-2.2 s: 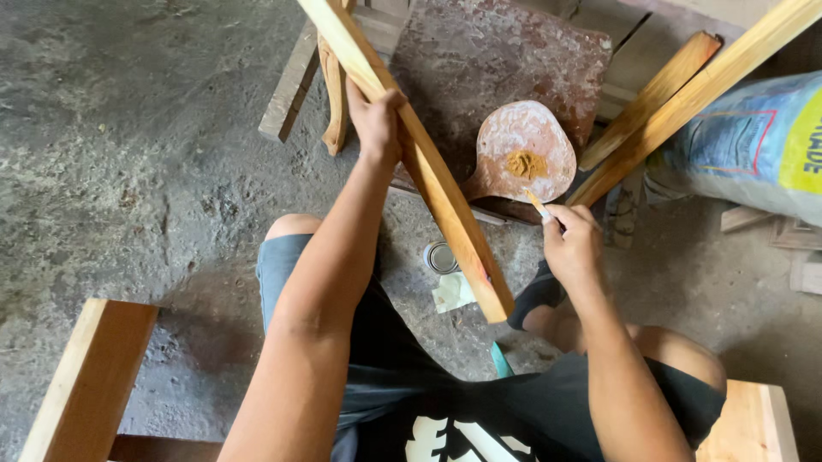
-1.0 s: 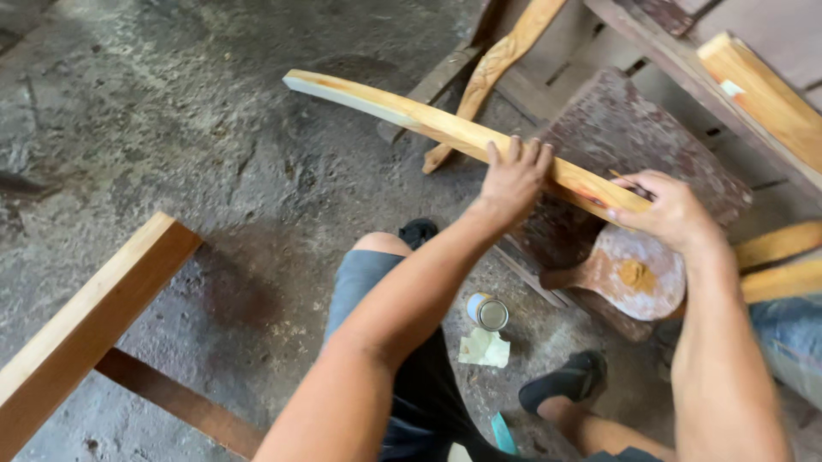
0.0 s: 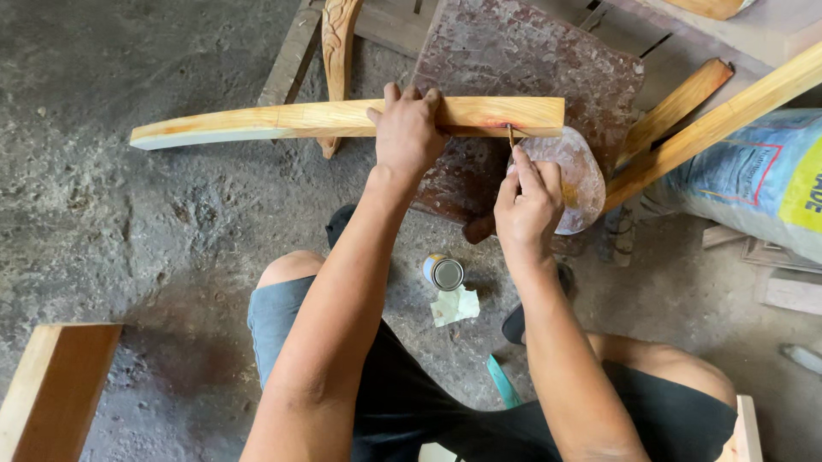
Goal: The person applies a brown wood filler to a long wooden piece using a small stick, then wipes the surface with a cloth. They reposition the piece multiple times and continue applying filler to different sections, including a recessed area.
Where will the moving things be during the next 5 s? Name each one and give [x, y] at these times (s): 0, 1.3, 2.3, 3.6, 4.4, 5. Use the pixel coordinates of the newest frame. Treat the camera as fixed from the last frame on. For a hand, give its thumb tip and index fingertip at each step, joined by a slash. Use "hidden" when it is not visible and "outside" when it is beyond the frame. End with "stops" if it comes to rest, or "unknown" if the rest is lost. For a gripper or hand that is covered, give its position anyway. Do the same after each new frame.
long curved wooden piece: [347, 118] [341, 115] [322, 112] [322, 111] [311, 112] [314, 113]
small filler applicator stick: [512, 141] [571, 212] hidden [520, 122] stops
left hand: [437, 132]/[437, 100] [430, 125]/[433, 90] [429, 115]/[433, 88] stops
right hand: [514, 172]/[516, 148] [574, 230]/[569, 210] [556, 127]/[539, 118] [531, 134]/[510, 122] [539, 136]/[519, 121] [538, 142]/[516, 123]

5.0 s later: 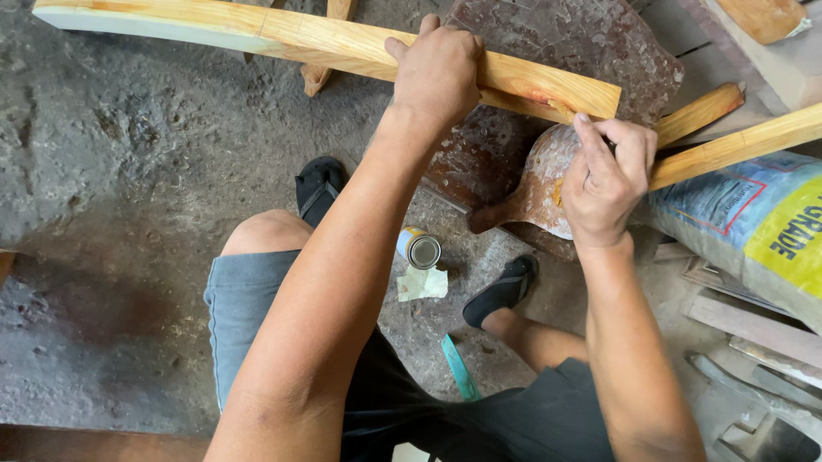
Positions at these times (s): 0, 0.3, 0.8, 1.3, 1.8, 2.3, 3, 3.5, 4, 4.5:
small filler applicator stick: [572, 114] [562, 112] [566, 116] [544, 117] [537, 105] [570, 106] [615, 108] [610, 125] [595, 126] [600, 124]
right hand: [589, 142]/[577, 116] [580, 130]/[567, 114] [579, 146]/[570, 118] [561, 142]/[553, 117] [541, 140]/[540, 110] [599, 138]/[590, 114] [605, 121]/[585, 104] [596, 136]/[578, 114] [584, 129]/[573, 119] [600, 132]/[582, 113]

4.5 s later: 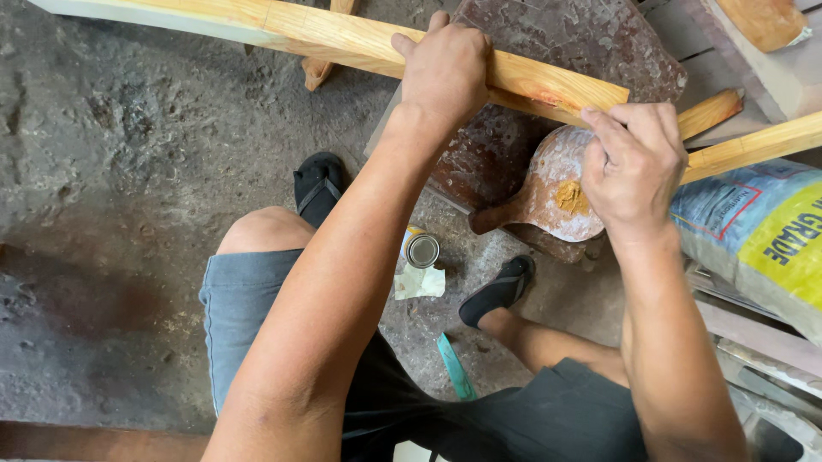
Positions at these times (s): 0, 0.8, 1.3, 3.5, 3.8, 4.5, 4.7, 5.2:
long curved wooden piece: [329, 35] [325, 36] [333, 36] [384, 44] [397, 47] [413, 64] stops
small filler applicator stick: [608, 132] [619, 130] [606, 131] [613, 203] stops
crumpled pale sheet of tape: [419, 282] [419, 282] [419, 282] [419, 282] [438, 280] [587, 282] [598, 277] [625, 263]
left hand: [470, 72]/[478, 63] [469, 71]/[476, 65] [468, 71]/[478, 63] [535, 108]/[577, 55] [543, 105]/[566, 59] [548, 236]/[536, 226] [543, 231]/[534, 225] [545, 205]/[537, 214]
right hand: [605, 139]/[588, 120] [600, 137]/[585, 115] [593, 126]/[578, 117] [444, 284]/[457, 274] [447, 286]/[451, 282] [544, 246]/[552, 241] [549, 237]/[554, 229] [567, 230]/[581, 215]

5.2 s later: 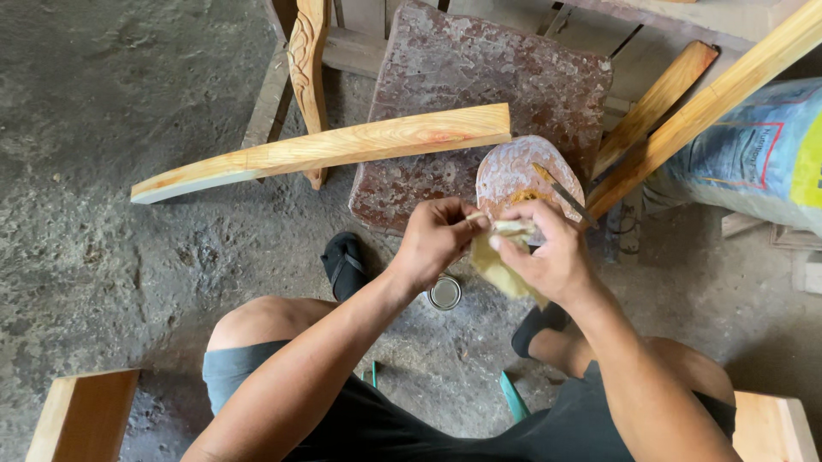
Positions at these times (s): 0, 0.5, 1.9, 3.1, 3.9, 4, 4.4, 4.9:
long curved wooden piece: [321, 149] [321, 149] [321, 149] [278, 151] [273, 149] stops
crumpled pale sheet of tape: [503, 261] [495, 245] [563, 120] [569, 99] stops
small pale piece of tape: hidden [472, 238] [448, 165] [445, 143] [446, 135] stops
left hand: [484, 220]/[481, 229] [471, 220]/[468, 215] [454, 167]/[450, 175] [430, 155]/[426, 143] [438, 149]/[435, 135] [440, 150]/[438, 135] [441, 148]/[436, 137] [437, 146]/[435, 130]
right hand: [501, 238]/[509, 220] [489, 241]/[492, 222] [581, 99]/[582, 96] [451, 147]/[454, 146] [449, 142]/[446, 139] [442, 144]/[436, 145] [459, 135]/[460, 136] [452, 133]/[452, 133]

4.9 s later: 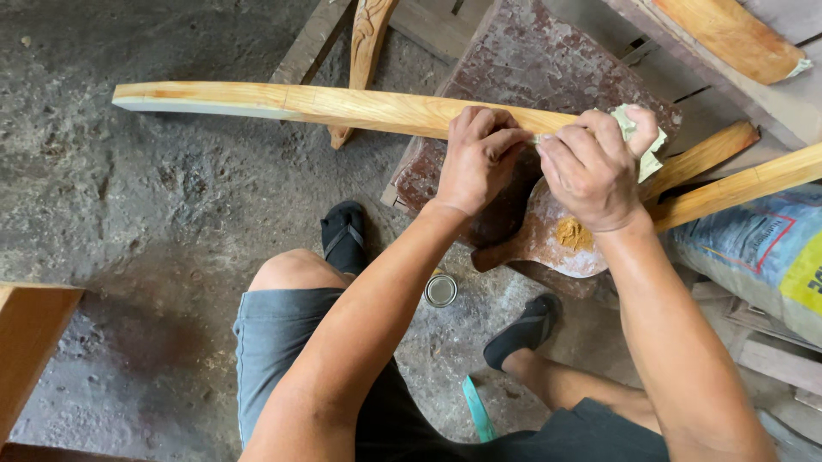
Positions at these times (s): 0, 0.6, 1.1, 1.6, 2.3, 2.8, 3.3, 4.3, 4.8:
long curved wooden piece: [353, 109] [336, 121] [323, 117] [361, 123] [389, 78] [462, 25] outside outside outside
small pale piece of tape: [541, 140] [535, 137] [561, 137] [588, 137] hidden hidden hidden hidden hidden
left hand: [521, 153]/[527, 136] [508, 152]/[522, 130] [570, 155]/[568, 107] [406, 78]/[361, 48] [460, 112]/[426, 116] [466, 143]/[473, 75] [491, 124]/[444, 78] outside outside
right hand: [546, 144]/[548, 145] [544, 142]/[548, 146] [530, 151]/[539, 112] [452, 131]/[449, 98] [555, 260]/[594, 235] [500, 270]/[533, 220] [457, 269]/[493, 230] [611, 282]/[615, 268] [623, 260]/[627, 246]

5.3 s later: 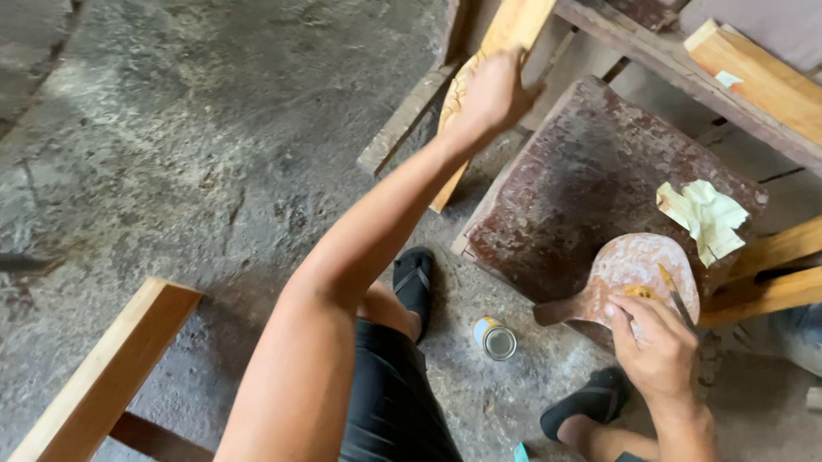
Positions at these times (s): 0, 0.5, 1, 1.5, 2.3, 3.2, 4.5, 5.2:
long curved wooden piece: [520, 26] [477, 77] [505, 80] [492, 82] [477, 89] [495, 72] [382, 178] [432, 198]
small filler applicator stick: [677, 299] [677, 299] [677, 299] [677, 299] [677, 299] [682, 318] [538, 415] [479, 391]
left hand: [544, 84]/[524, 60] [481, 167]/[456, 131] [442, 179]/[408, 134] [427, 168]/[388, 120] [481, 156]/[460, 152] [490, 129]/[484, 113] [380, 151]/[353, 148] [413, 145]/[384, 134]
right hand: [615, 306]/[618, 294] [481, 307]/[490, 279] [433, 199]/[446, 190] [437, 196]/[439, 190] [629, 313]/[628, 303] [704, 326]/[722, 316] [566, 446]/[554, 422] [509, 411]/[482, 391]

